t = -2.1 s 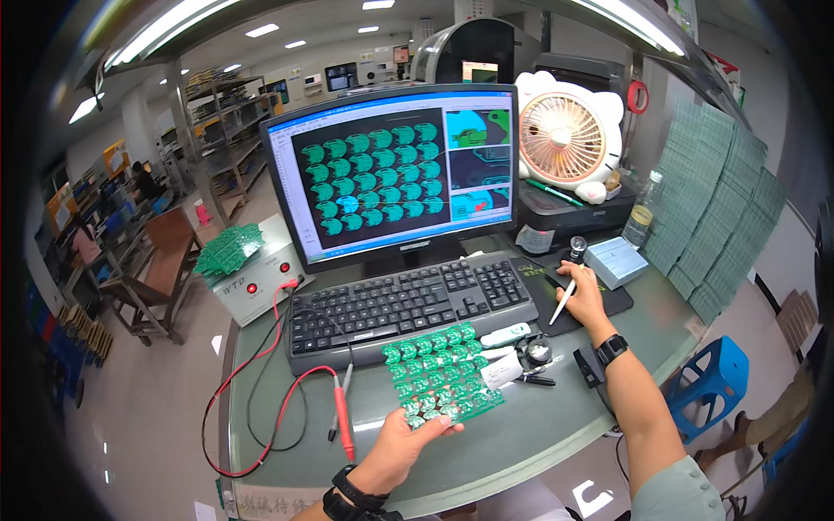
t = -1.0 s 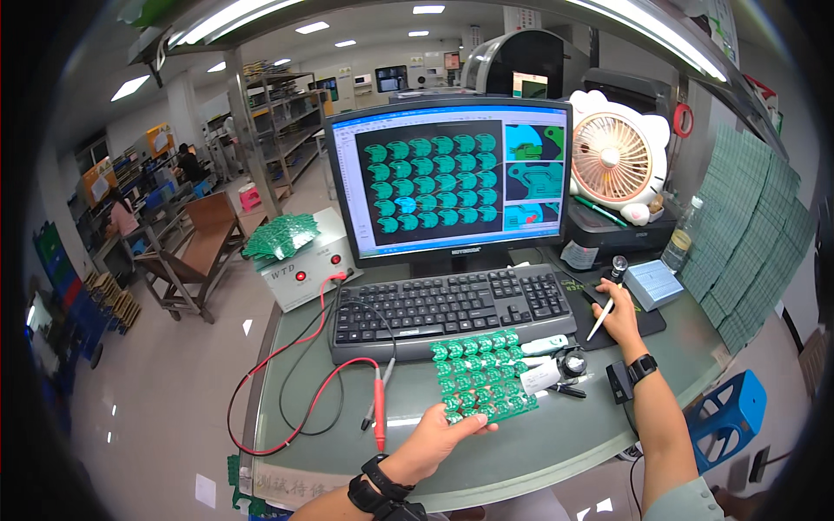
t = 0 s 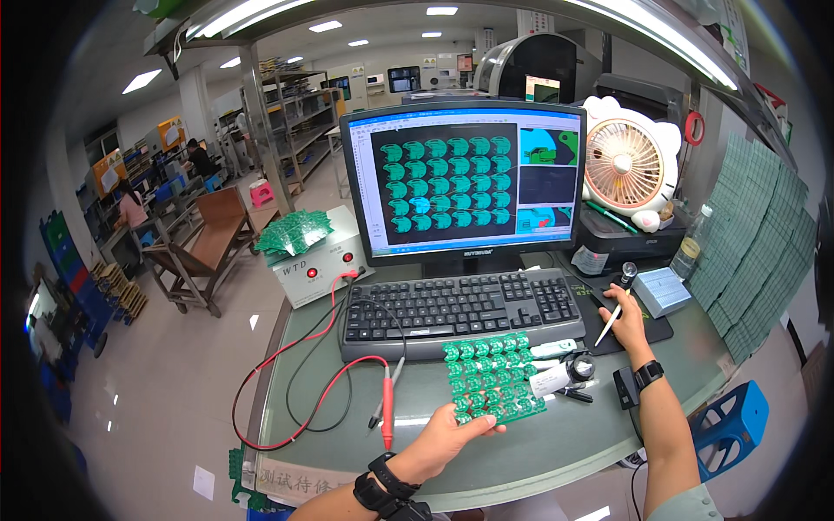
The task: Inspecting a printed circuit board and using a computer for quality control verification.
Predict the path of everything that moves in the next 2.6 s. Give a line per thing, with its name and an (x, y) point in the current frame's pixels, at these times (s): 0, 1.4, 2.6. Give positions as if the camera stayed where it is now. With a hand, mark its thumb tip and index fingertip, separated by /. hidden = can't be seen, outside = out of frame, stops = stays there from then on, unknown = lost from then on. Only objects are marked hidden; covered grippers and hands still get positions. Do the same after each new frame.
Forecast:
green circuit board panel: (494, 379) (493, 375) (488, 460)
white pen-shaped tool: (609, 326) (608, 319) (554, 458)
black computer mouse: (607, 301) (608, 300) (594, 316)
left hand: (492, 417)/(501, 407) (489, 423)/(495, 401) (385, 407)/(364, 404)
right hand: (603, 313)/(608, 295) (602, 309)/(610, 287) (530, 460)/(530, 437)

